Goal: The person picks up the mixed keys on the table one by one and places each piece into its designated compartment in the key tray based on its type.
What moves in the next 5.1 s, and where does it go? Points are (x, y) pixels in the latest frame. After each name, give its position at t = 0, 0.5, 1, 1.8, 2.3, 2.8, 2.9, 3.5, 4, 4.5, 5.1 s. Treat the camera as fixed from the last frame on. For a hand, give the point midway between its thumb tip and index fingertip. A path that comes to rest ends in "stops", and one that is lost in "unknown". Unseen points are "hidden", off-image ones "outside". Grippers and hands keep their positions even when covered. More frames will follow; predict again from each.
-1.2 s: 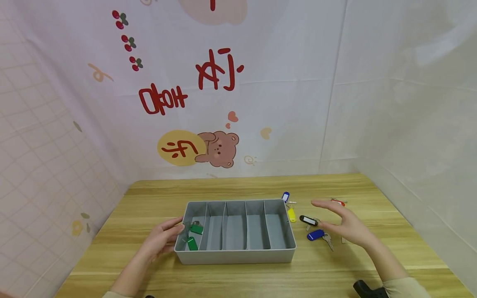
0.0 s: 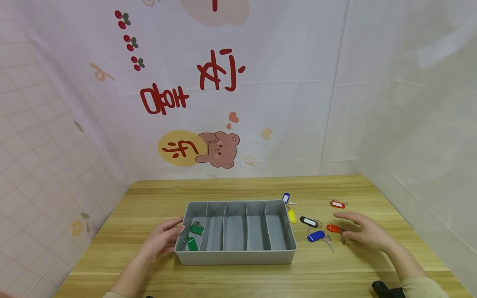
key with red tag: (336, 230) (336, 230) (336, 230) (336, 230) (337, 229) (338, 229) (338, 229) (341, 225) (345, 222) (340, 217) (325, 213)
right hand: (340, 226) (343, 225) (343, 228) (344, 229) (345, 230) (346, 229) (346, 229) (348, 223) (349, 216) (345, 211) (330, 206)

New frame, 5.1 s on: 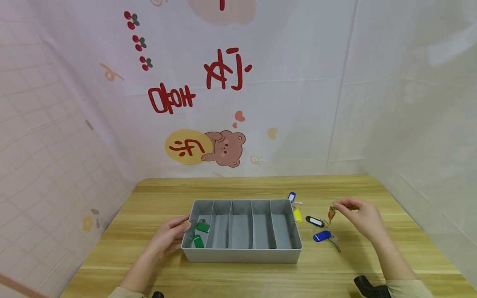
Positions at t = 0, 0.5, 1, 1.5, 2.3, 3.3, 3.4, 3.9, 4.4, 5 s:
key with red tag: (332, 213) (315, 210) (300, 210) (286, 209) (260, 206) (240, 200) (237, 200) (230, 203) (226, 205) (224, 219)
right hand: (336, 206) (319, 204) (303, 204) (286, 201) (258, 197) (237, 192) (235, 192) (229, 194) (225, 197) (223, 197)

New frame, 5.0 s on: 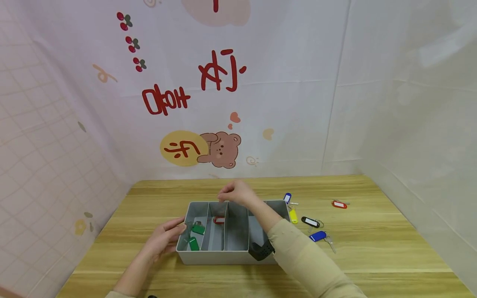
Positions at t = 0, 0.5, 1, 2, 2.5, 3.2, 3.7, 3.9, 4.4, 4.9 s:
right hand: (218, 198) (222, 195) (229, 195) (253, 201) (271, 202) (297, 200) (312, 198) (318, 198) (332, 198) (340, 196)

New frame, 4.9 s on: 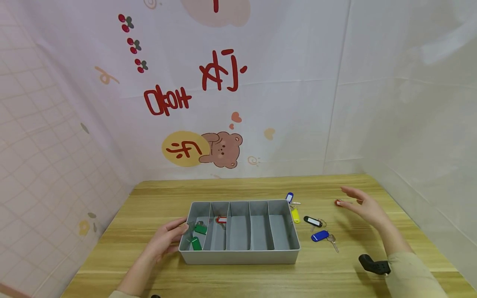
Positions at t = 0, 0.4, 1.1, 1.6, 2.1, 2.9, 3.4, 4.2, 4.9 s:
right hand: (343, 195) (343, 195) (339, 197) (338, 199) (337, 202) (342, 206) (343, 204) (343, 194) (341, 185)

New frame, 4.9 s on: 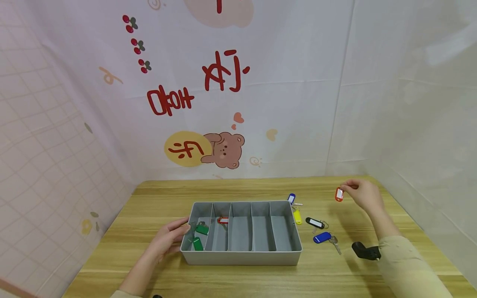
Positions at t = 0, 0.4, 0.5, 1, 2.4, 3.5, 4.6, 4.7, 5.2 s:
key with red tag: (339, 194) (335, 189) (334, 188) (327, 185) (293, 185) (258, 198) (230, 209) (229, 211) (223, 214)
right hand: (343, 186) (341, 181) (339, 180) (332, 178) (294, 177) (258, 190) (228, 201) (226, 202) (220, 206)

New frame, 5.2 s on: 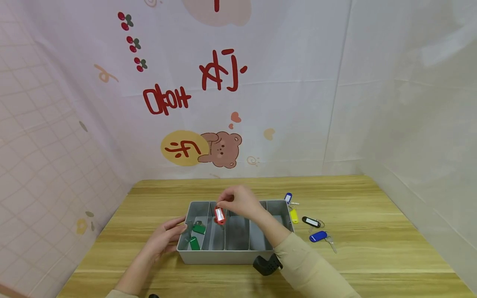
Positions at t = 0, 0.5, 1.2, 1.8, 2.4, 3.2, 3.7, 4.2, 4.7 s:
key with red tag: (220, 214) (217, 218) (215, 243) stops
right hand: (217, 206) (215, 211) (213, 214) (216, 216) (229, 212) (260, 212) (281, 211) (301, 213) (316, 219)

